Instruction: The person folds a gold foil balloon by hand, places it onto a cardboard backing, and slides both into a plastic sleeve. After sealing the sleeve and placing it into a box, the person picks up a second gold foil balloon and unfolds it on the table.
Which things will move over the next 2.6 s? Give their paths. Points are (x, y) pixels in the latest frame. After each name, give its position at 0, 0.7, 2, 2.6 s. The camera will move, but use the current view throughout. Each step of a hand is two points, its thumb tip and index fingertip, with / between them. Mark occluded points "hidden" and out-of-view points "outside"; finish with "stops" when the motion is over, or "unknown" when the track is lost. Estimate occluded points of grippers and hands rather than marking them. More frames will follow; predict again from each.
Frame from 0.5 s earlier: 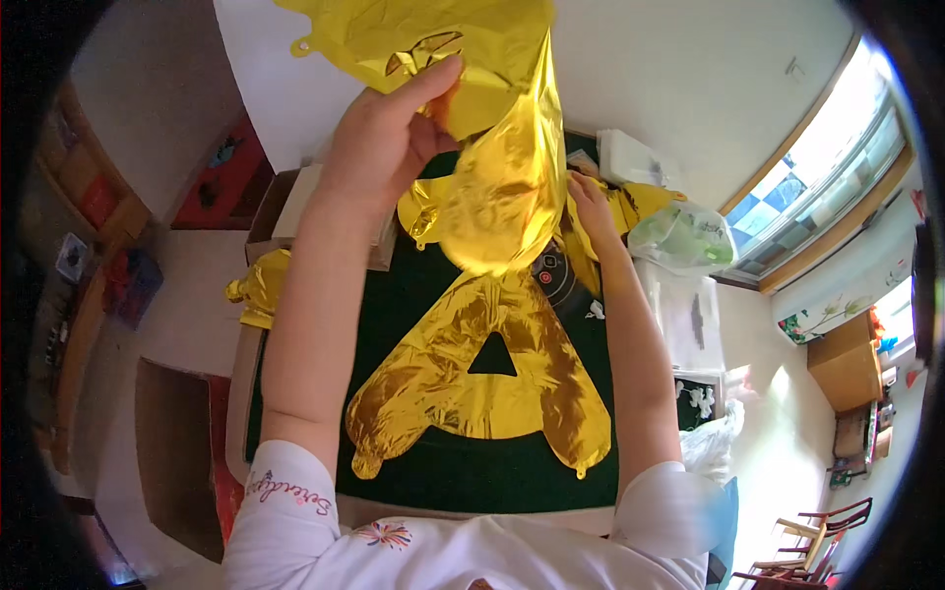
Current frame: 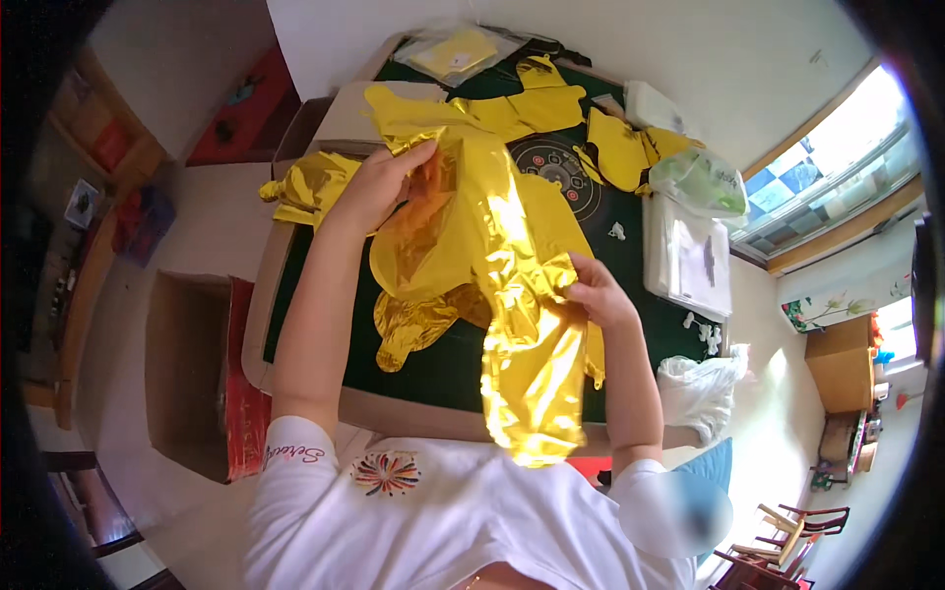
gold foil balloon: (487, 251) (429, 262) (504, 256) (519, 263)
left hand: (433, 132)/(442, 142) (365, 244)/(402, 216) (495, 183)/(489, 186) (489, 221)/(489, 198)
right hand: (560, 292)/(538, 266) (680, 233)/(682, 218) (551, 180)/(552, 156) (563, 230)/(565, 209)

